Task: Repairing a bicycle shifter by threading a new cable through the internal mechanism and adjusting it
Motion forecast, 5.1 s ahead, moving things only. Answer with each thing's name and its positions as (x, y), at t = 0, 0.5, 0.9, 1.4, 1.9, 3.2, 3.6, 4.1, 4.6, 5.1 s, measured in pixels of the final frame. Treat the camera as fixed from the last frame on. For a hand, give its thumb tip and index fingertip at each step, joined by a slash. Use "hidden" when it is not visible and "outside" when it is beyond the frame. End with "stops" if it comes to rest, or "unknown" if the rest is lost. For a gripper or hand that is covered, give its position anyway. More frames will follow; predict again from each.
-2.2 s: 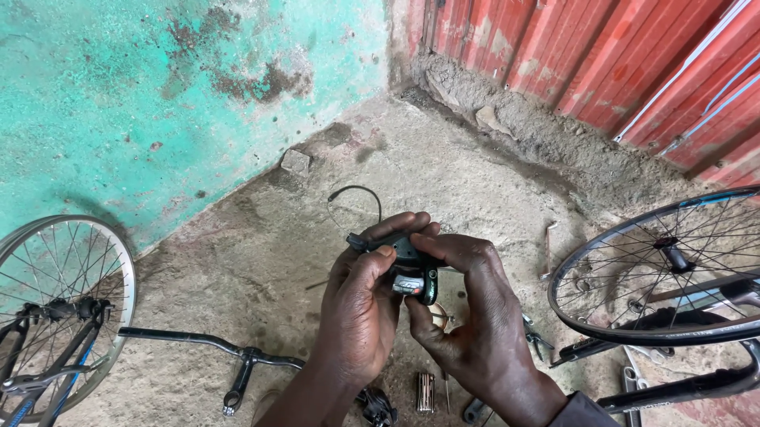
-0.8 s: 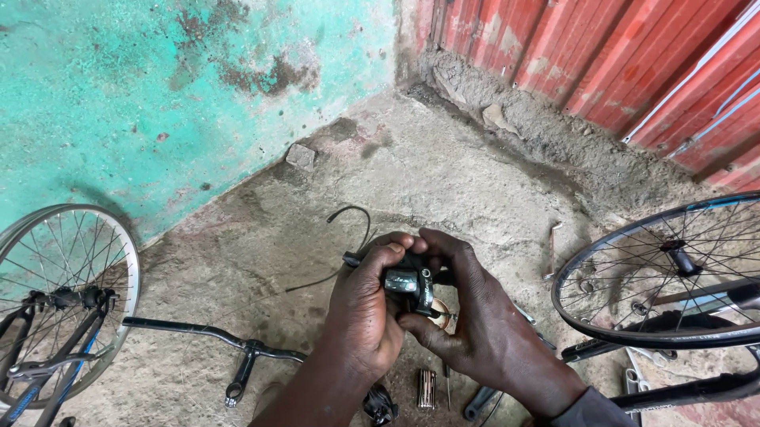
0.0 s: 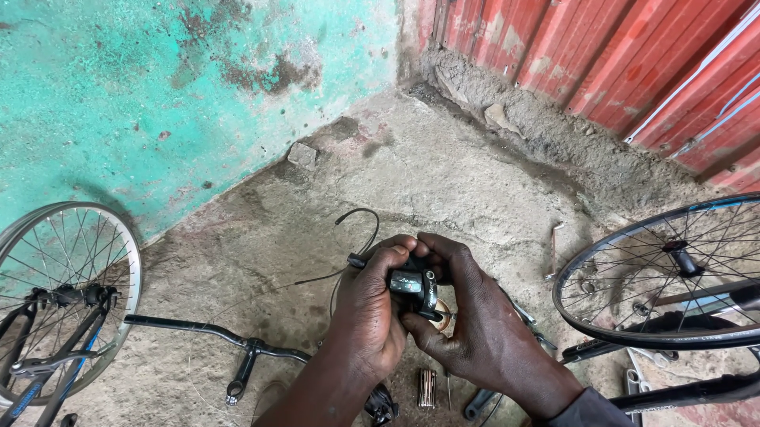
black bicycle shifter with cable: (410, 282) (414, 282) (412, 283) (415, 284) (413, 284) (398, 284) (406, 258) (395, 272) (394, 279) (386, 292)
left hand: (407, 254)/(410, 244) (409, 255)/(411, 247) (408, 255)/(411, 246) (409, 256)/(412, 248) (410, 257)/(414, 246) (397, 260)/(396, 257) (401, 235)/(398, 234) (395, 246)/(389, 248) (392, 249)/(387, 251) (384, 260)/(373, 254)
right hand: (410, 322)/(417, 242) (422, 321)/(421, 241) (413, 321)/(417, 240) (422, 321)/(418, 242) (413, 324)/(417, 243) (403, 327)/(396, 266) (456, 255)/(459, 250) (448, 333)/(455, 339) (444, 361)/(457, 354) (433, 332)/(451, 328)

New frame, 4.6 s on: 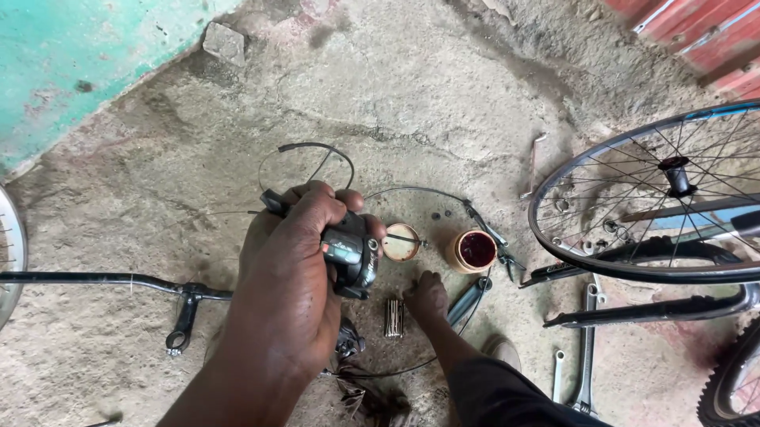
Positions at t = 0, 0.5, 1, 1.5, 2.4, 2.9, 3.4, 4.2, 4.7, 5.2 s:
black bicycle shifter with cable: (348, 250) (335, 276) (338, 278) (345, 284) (355, 289) (344, 290) (346, 294) (352, 294) (353, 294) (357, 299)
left hand: (344, 202)/(334, 206) (330, 223)/(311, 215) (333, 228)/(317, 216) (335, 230)/(323, 218) (346, 235)/(334, 222) (340, 238)/(323, 224) (342, 238)/(326, 225) (350, 243)/(331, 229) (344, 238)/(332, 225) (351, 241)/(333, 228)
right hand: (410, 290)/(423, 281) (398, 260)/(418, 254) (402, 255)/(413, 253) (392, 245)/(390, 249) (390, 231)/(395, 234) (409, 242)/(406, 247) (399, 253)/(404, 254) (397, 251)/(399, 258) (406, 250)/(416, 260) (398, 254)/(404, 253)

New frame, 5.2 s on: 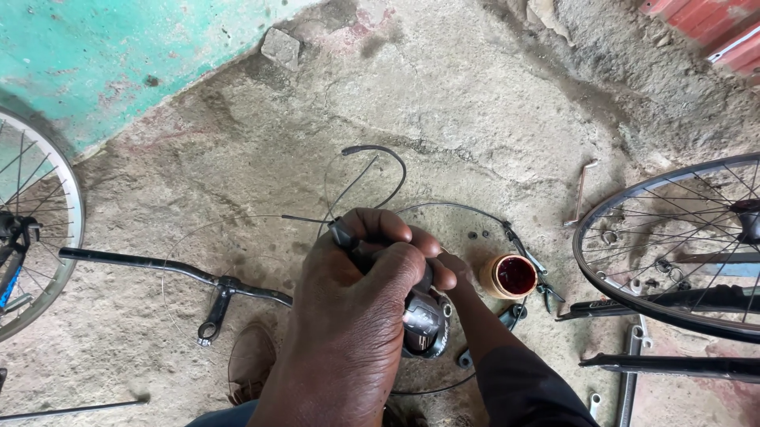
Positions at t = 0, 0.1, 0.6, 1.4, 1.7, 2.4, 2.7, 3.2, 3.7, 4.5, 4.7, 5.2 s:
black bicycle shifter with cable: (422, 317) (422, 316) (423, 312) (463, 369) (467, 352) (460, 366) (453, 369) (436, 331) (416, 314) (429, 326) (428, 324) (437, 326)
small black-handled screwdriver: hidden hidden hidden (592, 324) (588, 295) (554, 243) (529, 249) (605, 195) (496, 264) (510, 292) (507, 298) (495, 301)
left hand: (419, 256)/(402, 241) (424, 253)/(406, 240) (426, 250)/(425, 256) (507, 308)/(502, 291) (497, 277)/(479, 279) (495, 304)/(498, 302) (494, 305)/(485, 315) (457, 275)/(495, 241) (423, 240)/(431, 244) (432, 243)/(458, 262) (437, 246)/(454, 257) (444, 246)/(457, 255)
right hand: (431, 267)/(437, 266) (432, 268)/(438, 270) (440, 218)/(437, 228) (517, 287)/(504, 311) (532, 266)/(505, 276) (549, 233)/(528, 203) (523, 240)/(497, 203) (623, 189)/(592, 191) (544, 250)/(524, 233) (543, 261)/(505, 231) (549, 279)/(501, 241) (503, 292)/(499, 286)

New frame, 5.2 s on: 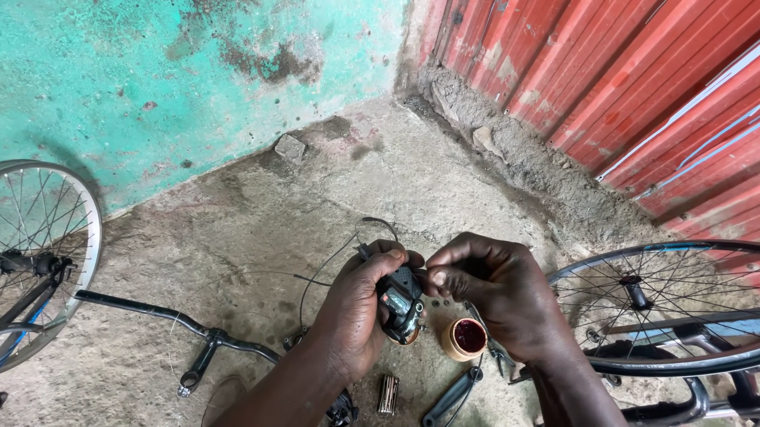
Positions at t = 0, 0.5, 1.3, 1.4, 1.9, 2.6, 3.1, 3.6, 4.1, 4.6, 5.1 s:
black bicycle shifter with cable: (399, 300) (405, 309) (404, 310) (404, 310) (405, 305) (409, 315) stops
small black-handled screwdriver: (427, 278) hidden hidden hidden hidden (465, 278) (463, 274) hidden hidden hidden hidden
left hand: (403, 254)/(410, 260) (409, 263)/(406, 268) (407, 266)/(405, 266) (407, 265)/(407, 269) (411, 259)/(408, 264) (417, 262)/(419, 271) (423, 262)/(429, 271) (418, 266)/(424, 270) (401, 251)/(407, 275) stops
right hand: (431, 272)/(429, 270) (418, 288)/(412, 286) (415, 288)/(411, 286) (416, 289)/(411, 288) (425, 276)/(416, 266) (429, 266)/(429, 271) (427, 264)/(421, 260) (430, 274)/(428, 267) (421, 285)/(412, 276) (426, 287)/(412, 278) (419, 289)/(406, 281)

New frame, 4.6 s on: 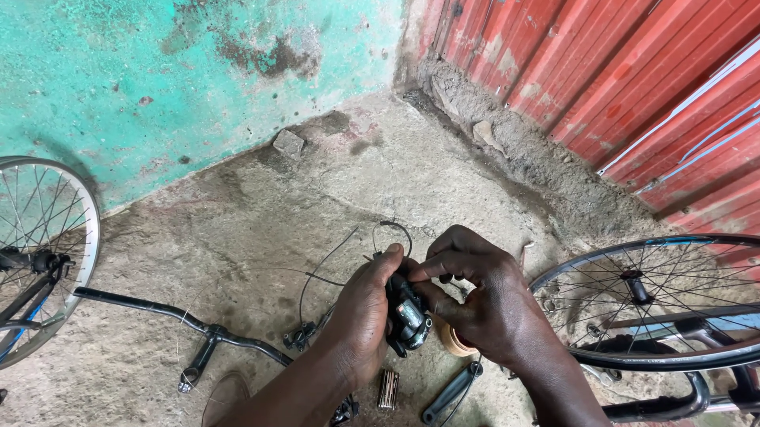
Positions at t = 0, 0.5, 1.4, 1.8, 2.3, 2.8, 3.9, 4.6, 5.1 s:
black bicycle shifter with cable: (407, 312) (407, 313) (401, 308) (393, 302) (406, 309) stops
small black-handled screwdriver: hidden hidden (444, 292) (464, 249) (523, 230) (490, 252) (465, 258) stops
left hand: (397, 248)/(406, 274) (400, 248)/(407, 274) (396, 245)/(413, 273) (385, 249)/(395, 265) (405, 271)/(413, 273) stops
right hand: (424, 286)/(410, 277) (417, 288)/(404, 280) (439, 267)/(439, 295) (463, 253)/(458, 252) (533, 216)/(521, 214) (492, 235)/(483, 236) (460, 249)/(458, 251) stops

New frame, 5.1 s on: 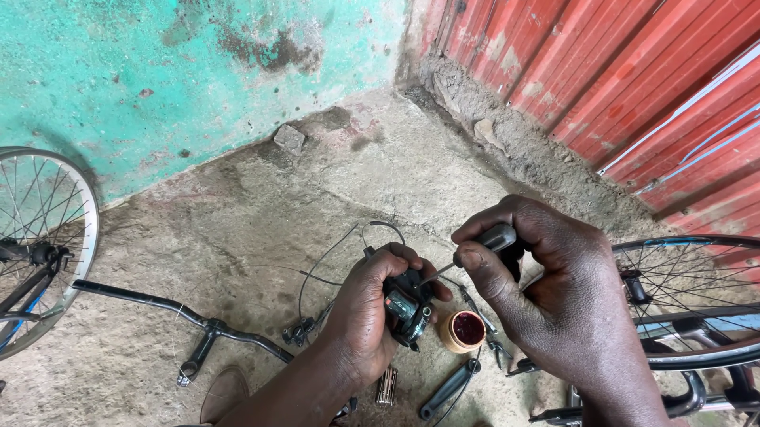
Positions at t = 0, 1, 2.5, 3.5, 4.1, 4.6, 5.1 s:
small black-handled screwdriver: (468, 254) (467, 267) (452, 279) (465, 274) (458, 274) (435, 281) (427, 276)
left hand: (405, 267)/(415, 264) (401, 268)/(408, 267) (398, 271)/(405, 270) (399, 270)/(403, 270) (396, 270)/(401, 269) (395, 268)/(398, 265) (393, 267)/(395, 271)
right hand: (464, 245)/(461, 246) (431, 273)/(423, 252) (445, 259)/(459, 258) (456, 277)/(449, 259) (442, 282)/(441, 250) (446, 275)/(443, 261) (454, 308)/(438, 280)

